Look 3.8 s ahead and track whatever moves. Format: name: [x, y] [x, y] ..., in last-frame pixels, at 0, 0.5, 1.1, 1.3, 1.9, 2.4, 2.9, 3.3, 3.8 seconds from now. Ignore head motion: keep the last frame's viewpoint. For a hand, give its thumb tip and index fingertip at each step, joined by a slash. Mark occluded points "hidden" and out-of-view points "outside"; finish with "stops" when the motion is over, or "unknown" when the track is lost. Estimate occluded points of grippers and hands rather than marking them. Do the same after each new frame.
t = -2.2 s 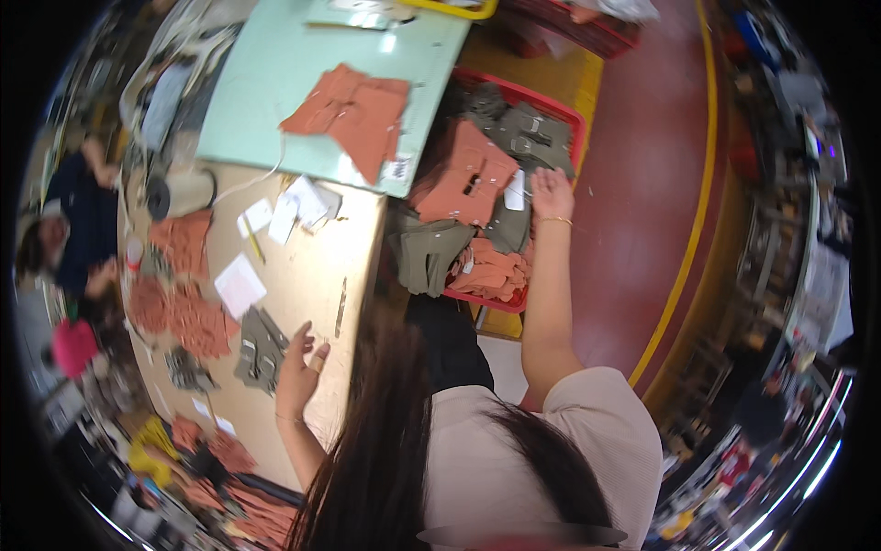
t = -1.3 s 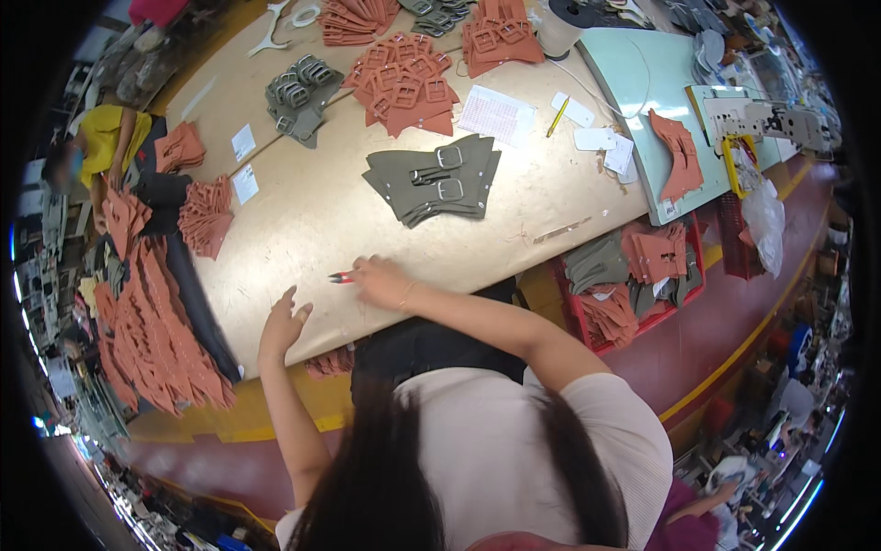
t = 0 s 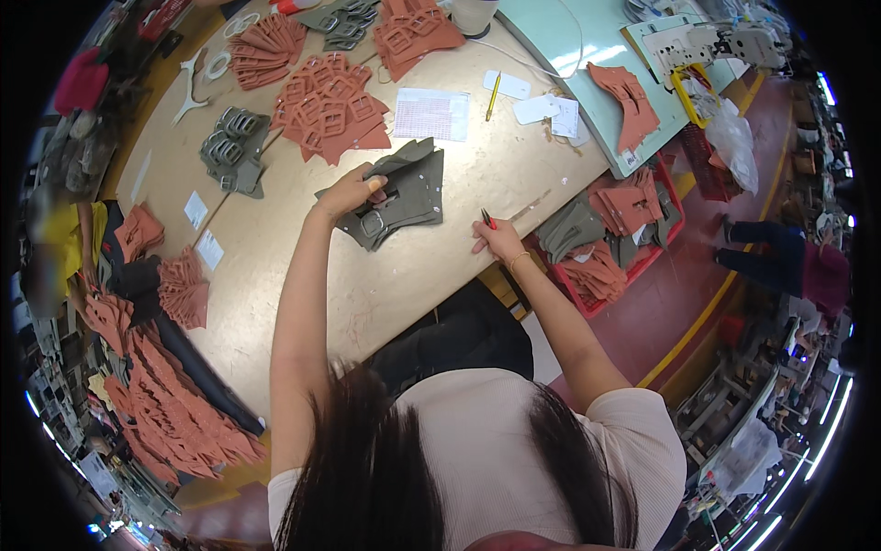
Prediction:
red thread snips: [489, 222] [489, 220] [470, 234] [394, 246] [317, 279] [309, 290] [325, 297] [314, 288] [313, 286]
olive shoe upper with buckles: [385, 176] [381, 186] [259, 277] [240, 275] [262, 287] stops
olive shoe upper with buckles: [402, 197] [396, 198] [307, 249] [309, 251] [310, 292] stops
left hand: [389, 183]/[385, 180] [386, 211]/[369, 183] [262, 285]/[245, 283] [267, 272]/[242, 279] [319, 297]/[287, 280] [330, 292]/[299, 274] [330, 292]/[300, 273] unknown
right hand: [474, 223]/[476, 235] [475, 223]/[476, 236] [475, 218]/[473, 225] [408, 241]/[405, 232] [345, 265]/[334, 270] [337, 277]/[330, 280] [349, 282]/[344, 285] [344, 277]/[336, 281] [342, 276]/[335, 280]

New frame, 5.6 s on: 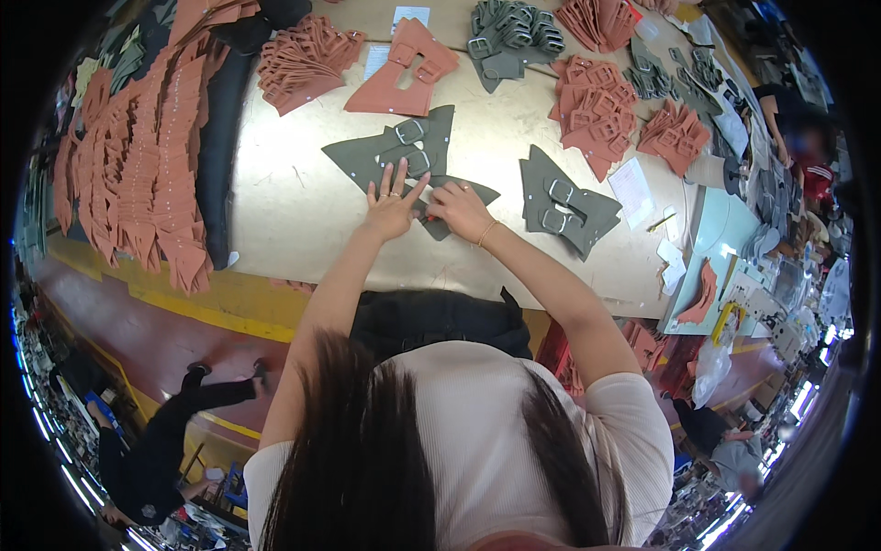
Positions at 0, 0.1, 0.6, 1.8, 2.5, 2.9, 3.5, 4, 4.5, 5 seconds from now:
red thread snips: [432, 215] [446, 229] [448, 221] [581, 270] [577, 233] [580, 232] [588, 221] [576, 231] [578, 226] [578, 221]
left hand: [414, 212]/[427, 176] [414, 213]/[427, 176] [424, 224]/[427, 176] [534, 250]/[547, 232] [548, 239]/[566, 210] [544, 239]/[562, 210] unknown
right hand: [446, 221]/[441, 222] [450, 224]/[447, 226] [459, 222]/[455, 225] [575, 266]/[577, 264] [581, 233]/[580, 228] [586, 233]/[582, 229] [589, 230]/[585, 226] [582, 231]/[578, 229] stops

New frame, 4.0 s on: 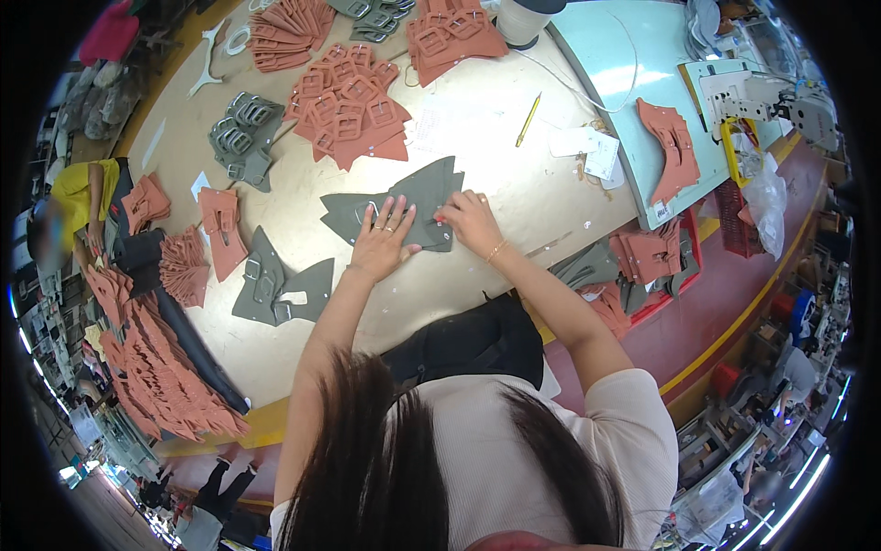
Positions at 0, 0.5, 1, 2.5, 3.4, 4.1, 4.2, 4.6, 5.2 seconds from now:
red thread snips: [440, 216] [440, 210] [435, 205] [493, 231] [410, 292] [415, 285] [428, 290] [406, 293] [391, 302]
olive shoe upper with buckles: [395, 212] [395, 212] [395, 212] [378, 217] [366, 279] [359, 283] stops
right hand: [447, 211]/[440, 213] [447, 210]/[441, 211] [442, 212]/[438, 213] [487, 235]/[487, 228] [416, 292]/[412, 292] [426, 284]/[419, 285] [431, 285]/[424, 286] [416, 292]/[409, 295] [401, 301]/[397, 302]

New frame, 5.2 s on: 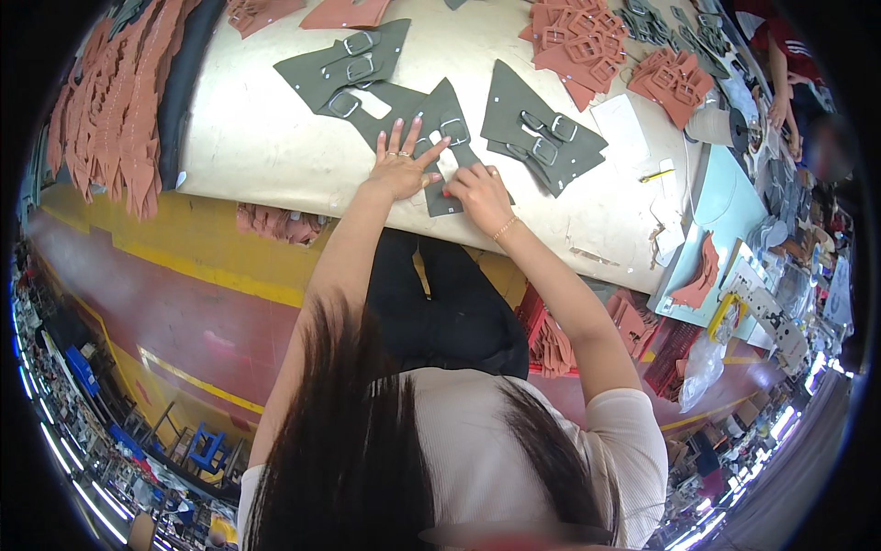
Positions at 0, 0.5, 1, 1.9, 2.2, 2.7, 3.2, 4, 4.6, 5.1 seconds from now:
red thread snips: [449, 193] [453, 206] [445, 208] [453, 207] [458, 199] [464, 202] [496, 175] [492, 174] [479, 189] [469, 199]
right hand: [460, 199]/[454, 198] [459, 200]/[451, 200] [450, 205]/[444, 203] [459, 203]/[455, 201] [465, 198]/[460, 196] [473, 201]/[468, 199] [492, 179]/[496, 175] [489, 177]/[493, 172] [483, 191]/[482, 186] [479, 197]/[474, 193]

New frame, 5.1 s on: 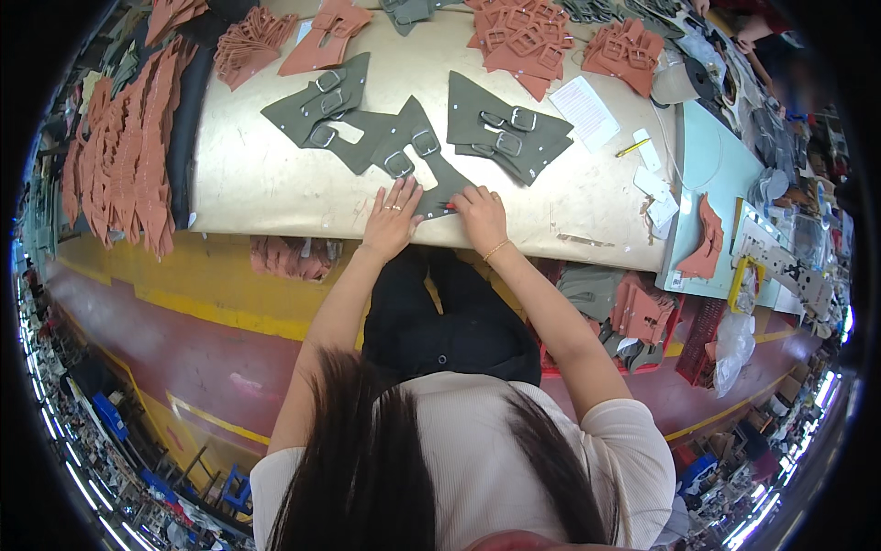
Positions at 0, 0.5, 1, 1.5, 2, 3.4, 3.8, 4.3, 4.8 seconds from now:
red thread snips: [450, 205] [443, 201] [436, 197] [435, 202] [436, 206] [423, 202] [472, 167] [468, 176] [468, 177]
right hand: [460, 201]/[454, 198] [451, 201]/[448, 200] [448, 200]/[444, 200] [443, 202]/[441, 203] [441, 201]/[438, 202] [432, 203]/[428, 202] [468, 176]/[466, 173] [468, 182]/[469, 176] [467, 183]/[467, 176]

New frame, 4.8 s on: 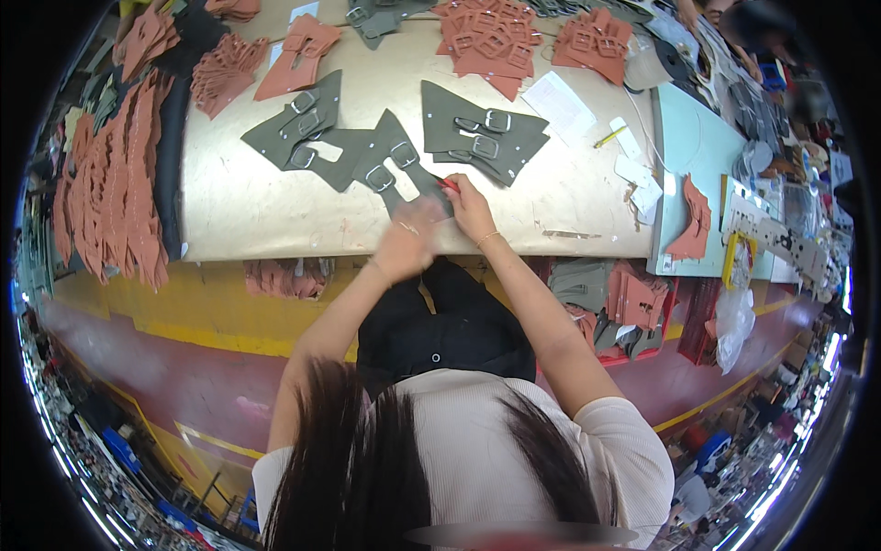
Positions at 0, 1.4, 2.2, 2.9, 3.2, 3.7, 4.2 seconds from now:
red thread snips: [449, 183] [553, 200] stops
olive shoe upper with buckles: [296, 117] [296, 117] [319, 125] [331, 159] [328, 164] [398, 159] [483, 147]
olive shoe upper with buckles: [333, 154] [333, 154] [342, 154] [339, 177] [332, 179] [400, 177] [473, 158]
olive shoe upper with buckles: [398, 171] [398, 171] [472, 146] [472, 143] [476, 141] [479, 133] hidden
left hand: [438, 253]/[439, 224] [328, 218]/[329, 203] [297, 154]/[306, 128] [320, 160]/[339, 138] [321, 163]/[332, 144] [396, 158]/[409, 144] [473, 143]/[485, 115]
right hand: [448, 190]/[448, 183] [525, 141]/[544, 118] [470, 165]/[482, 110] [478, 162]/[480, 124] [480, 152]/[479, 116] [545, 141]/[556, 131] [521, 246]/[528, 241]

